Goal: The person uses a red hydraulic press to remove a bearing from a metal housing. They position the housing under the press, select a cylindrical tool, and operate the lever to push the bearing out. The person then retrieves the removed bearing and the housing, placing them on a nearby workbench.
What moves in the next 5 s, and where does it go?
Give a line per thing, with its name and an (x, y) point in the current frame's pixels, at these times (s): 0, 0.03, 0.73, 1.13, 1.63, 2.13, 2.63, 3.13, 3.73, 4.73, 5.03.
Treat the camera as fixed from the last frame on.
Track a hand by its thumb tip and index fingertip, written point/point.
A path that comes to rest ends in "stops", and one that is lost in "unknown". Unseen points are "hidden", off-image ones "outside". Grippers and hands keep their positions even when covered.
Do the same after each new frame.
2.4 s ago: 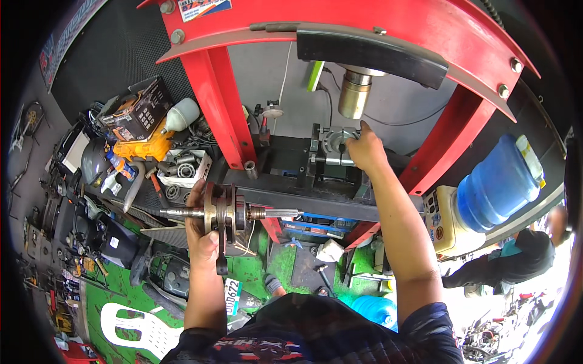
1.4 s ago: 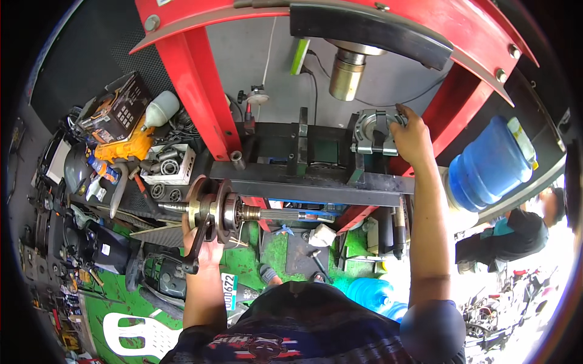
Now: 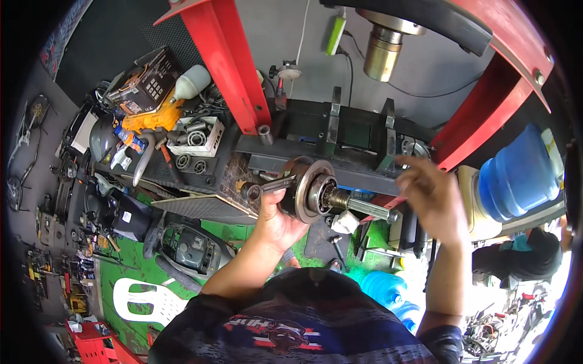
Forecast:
steel crankshaft with bearing and connecting rod: (308, 190) (312, 190) (349, 203) (353, 204) (334, 203) (310, 202) (320, 198) (333, 206) (349, 208) (338, 226) (339, 223)
silver split bearing separator: (414, 151) (414, 151) (414, 151) (414, 151) (414, 155) (411, 155) (431, 157) (391, 198) (349, 207) (338, 225) (338, 223)
left hand: (277, 190)/(305, 165) (281, 188)/(310, 165) (319, 185)/(357, 187) (318, 188)/(339, 185) (304, 178)/(336, 185) (282, 179)/(305, 180) (297, 178)/(320, 181) (325, 179)/(352, 183) (304, 176)/(350, 183) (302, 190)/(343, 194) (302, 187)/(343, 191)
right hand: (412, 179)/(406, 153) (402, 197)/(398, 162) (341, 229)/(361, 176) (343, 228)/(366, 178) (420, 150)/(426, 141) (420, 155)/(422, 155) (451, 153)/(456, 121) (437, 176)/(454, 131) (371, 196)/(383, 172) (382, 199)/(378, 199) (383, 200)/(381, 193)

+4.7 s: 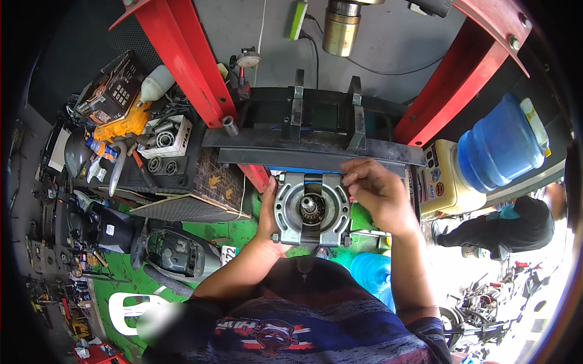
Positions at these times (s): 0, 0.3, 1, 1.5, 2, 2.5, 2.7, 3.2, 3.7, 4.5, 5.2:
steel crankshaft with bearing and connecting rod: (311, 210) (311, 207) (313, 192) (321, 136) (321, 116) (335, 115) stops
silver split bearing separator: (312, 209) (312, 207) (316, 192) (324, 137) (323, 118) (337, 116) (340, 115) stops
left hand: (268, 178)/(311, 177) (268, 174)/(311, 174) (266, 157)/(306, 155) (266, 104)/(319, 102) (269, 90)/(327, 93) (291, 88)/(338, 95) (295, 87)/(339, 96) (296, 89)/(337, 97) (296, 89)/(336, 98) (300, 88)/(338, 97) (301, 88)/(338, 97)
right hand: (351, 177)/(348, 177) (353, 178)/(350, 171) (365, 148)/(360, 144) (359, 97)/(358, 98) (358, 78)/(355, 77) (364, 75)/(359, 80) (367, 73)/(359, 82) (384, 126)/(379, 143) (385, 132)/(381, 147) (382, 140)/(383, 138) (384, 141)/(382, 131)

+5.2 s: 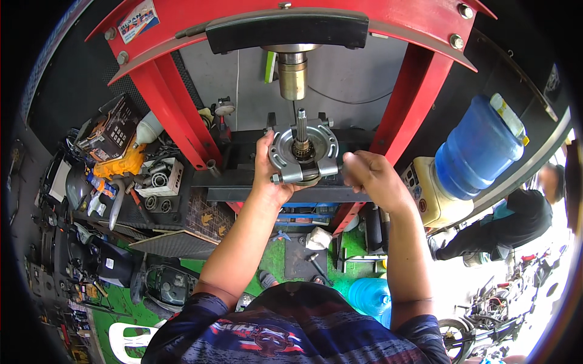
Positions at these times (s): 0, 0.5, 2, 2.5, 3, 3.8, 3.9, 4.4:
left hand: (268, 132)/(303, 135) (268, 131)/(306, 136) (274, 120)/(274, 132) (277, 117)/(275, 128) (274, 124)/(274, 127) (276, 119)/(274, 130) stops
right hand: (344, 169)/(345, 161) (304, 142)/(313, 117) (297, 138)/(318, 118) (296, 137)/(318, 116) (297, 136)/(304, 121) (301, 136)/(300, 128) (298, 137)/(297, 128) (302, 129)/(298, 126)

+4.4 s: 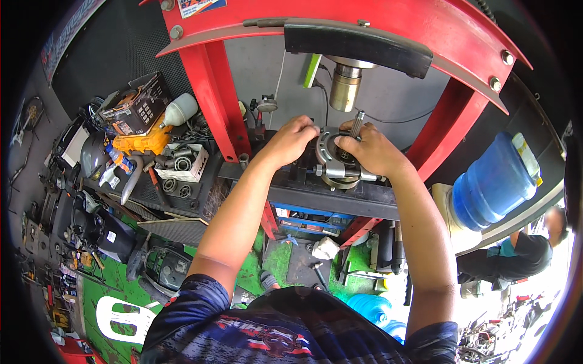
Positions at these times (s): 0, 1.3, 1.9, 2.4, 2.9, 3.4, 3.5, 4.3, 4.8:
steel crankshaft with bearing and connecting rod: (346, 154) (343, 156) (342, 156) (340, 154) (326, 158) (333, 159) (332, 160) (344, 153) (343, 156)
silver split bearing separator: (343, 157) (340, 159) (341, 158) (337, 156) (322, 157) (329, 158) (329, 159) (342, 154) (340, 158)
left hand: (315, 123)/(310, 134) (311, 118)/(305, 134) (310, 121)/(305, 132) (302, 120)/(300, 126) (300, 169)/(298, 169) (293, 165)/(294, 173) (296, 164)/(296, 174) (301, 160)/(312, 179) (297, 153)/(310, 175)
right hand: (343, 140)/(338, 136) (343, 144)/(334, 141) (343, 146)/(334, 142) (331, 147)/(337, 131) (327, 142)/(334, 131) (327, 144)/(332, 132) (326, 144)/(332, 133) (345, 144)/(334, 137) (342, 149)/(337, 138)

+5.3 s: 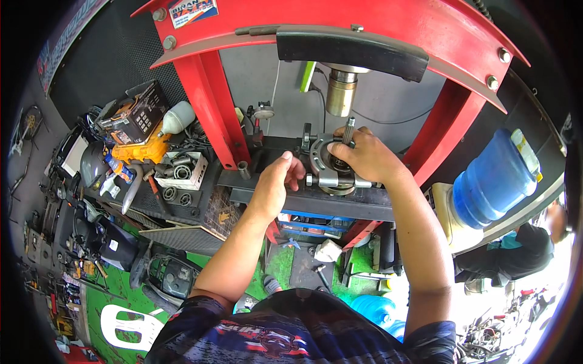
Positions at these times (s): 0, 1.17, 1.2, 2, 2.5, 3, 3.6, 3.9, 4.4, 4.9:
left hand: (286, 153)/(302, 180) (327, 149)/(335, 159) (327, 149)/(335, 159) (323, 154)/(332, 159) (321, 150)/(328, 158) (319, 148)/(326, 157) (320, 148)/(326, 150) (321, 146)/(317, 135) (318, 144)/(313, 132) (318, 145)/(317, 134)
right hand: (332, 155)/(338, 138) (337, 139)/(349, 133) (341, 136)/(349, 132) (366, 156)/(367, 176) (364, 148)/(356, 160) (365, 147)/(355, 160) (366, 152)/(356, 160) (368, 150)/(359, 171) (385, 135)/(376, 147) (382, 128)/(367, 154)

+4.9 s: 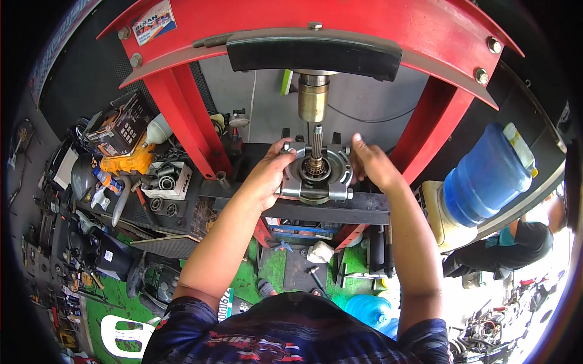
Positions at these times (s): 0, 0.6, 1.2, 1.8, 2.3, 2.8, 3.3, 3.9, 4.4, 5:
right hand: (361, 130)/(347, 158) (365, 123)/(350, 157) (360, 126)/(346, 161) (354, 184)/(350, 199) (369, 171)/(356, 210) (373, 168)/(358, 206) (357, 182)/(350, 208) (351, 183)/(354, 211) (349, 191)/(349, 214) (348, 195)/(350, 216)

